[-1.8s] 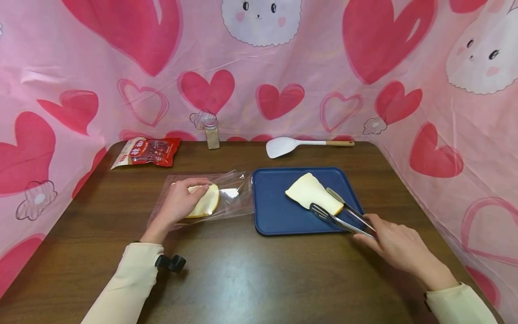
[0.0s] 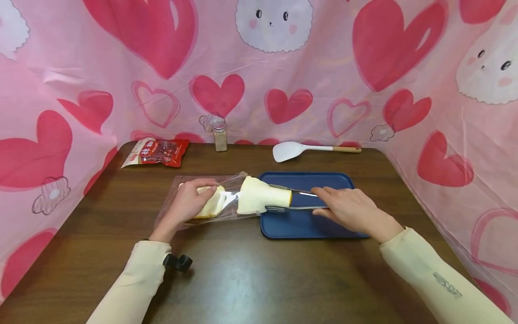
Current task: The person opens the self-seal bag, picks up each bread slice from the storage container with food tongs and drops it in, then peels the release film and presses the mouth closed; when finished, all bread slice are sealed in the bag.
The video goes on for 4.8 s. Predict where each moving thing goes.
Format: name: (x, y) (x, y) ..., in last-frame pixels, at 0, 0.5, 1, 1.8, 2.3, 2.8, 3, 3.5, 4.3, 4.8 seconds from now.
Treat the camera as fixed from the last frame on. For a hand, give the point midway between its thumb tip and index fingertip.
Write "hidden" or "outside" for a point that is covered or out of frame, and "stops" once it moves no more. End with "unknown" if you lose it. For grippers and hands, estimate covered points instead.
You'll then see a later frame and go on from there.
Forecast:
white bread slice: (261, 196) (250, 199) (236, 198) (221, 196) (214, 197) (211, 196) stops
metal food tongs: (304, 201) (295, 197) (280, 197) (257, 195) (250, 195) (244, 195) (242, 195) stops
right hand: (315, 205) (302, 200) (286, 200) (264, 198) (255, 197) (248, 196) (246, 197) stops

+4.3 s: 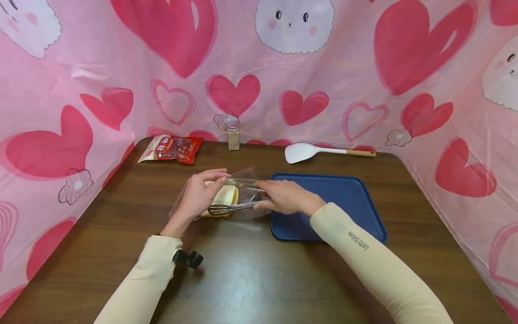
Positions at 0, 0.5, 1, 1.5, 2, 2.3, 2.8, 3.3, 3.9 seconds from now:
metal food tongs: (249, 195) (251, 195) (256, 198) (254, 198) (254, 197) (263, 198) (289, 199) (338, 193) (404, 210)
right hand: (254, 198) (255, 196) (261, 197) (258, 196) (259, 197) (271, 197) (295, 201) (343, 197) (413, 218)

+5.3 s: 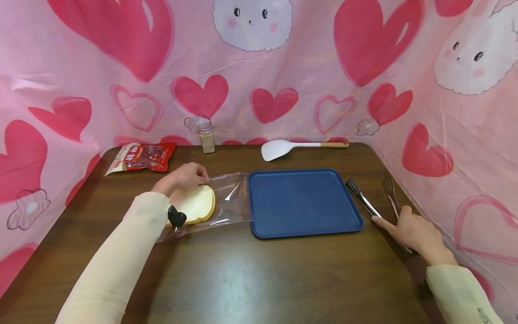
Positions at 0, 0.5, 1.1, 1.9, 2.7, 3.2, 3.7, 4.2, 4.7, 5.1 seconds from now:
white bread slice: (193, 202) (187, 201) (187, 198) (200, 191) (201, 203) (199, 201) (199, 203) (196, 206) (193, 224) (185, 237)
white bread slice: (199, 219) (195, 216) (208, 182) (206, 163) (198, 178) (197, 177) (198, 178) (196, 180) (183, 198) (179, 207)
clear self-seal plastic bag: (206, 203) (204, 198) (209, 187) (212, 180) (207, 183) (208, 182) (208, 181) (208, 181) (201, 189) (196, 193)
left hand: (205, 182) (199, 175) (192, 159) (176, 158) (168, 175) (166, 152) (161, 146) (161, 146) (171, 153) (177, 159)
right hand: (396, 220) (394, 206) (288, 199) (246, 160) (234, 158) (236, 157) (239, 152) (246, 141) (190, 161) (176, 160)

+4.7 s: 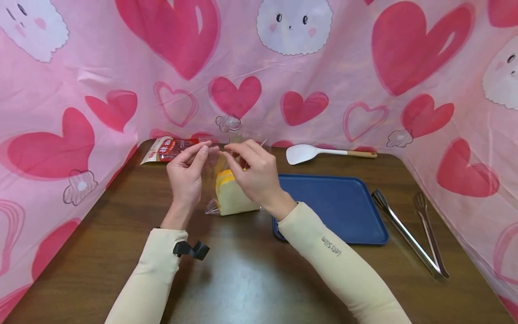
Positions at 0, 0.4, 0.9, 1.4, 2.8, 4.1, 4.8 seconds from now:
white bread slice: (223, 178) (222, 184) (224, 183) (224, 182) (224, 188) (232, 182) (232, 183)
thin clear release film strip: hidden hidden hidden hidden hidden (261, 140) (293, 127)
left hand: (207, 143) (212, 149) (218, 154) (219, 156) (225, 161) (211, 155) (208, 155)
right hand: (224, 151) (213, 148) (215, 151) (217, 153) (229, 150) (277, 118) (320, 111)

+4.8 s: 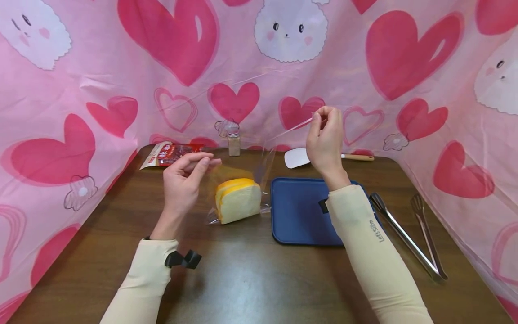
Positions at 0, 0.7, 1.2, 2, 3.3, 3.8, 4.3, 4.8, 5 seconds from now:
thin clear release film strip: (291, 129) (315, 133) (337, 141) (354, 150) (435, 235) (390, 239) (386, 233) (379, 234) (379, 235)
right hand: (317, 113) (351, 116) (371, 118) (397, 125) (441, 217) (383, 199) (374, 196) (367, 201) (365, 203)

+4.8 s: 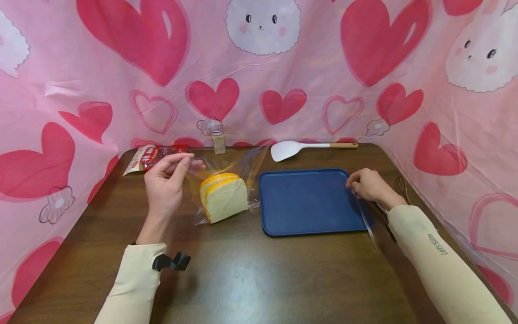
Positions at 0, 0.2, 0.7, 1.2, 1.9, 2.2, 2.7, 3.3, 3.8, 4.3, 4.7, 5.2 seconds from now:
right hand: (352, 187) (351, 189) (350, 183) (349, 180) (349, 177) (330, 169) (261, 155) (254, 154) (252, 144) (251, 147) (249, 144) (251, 142)

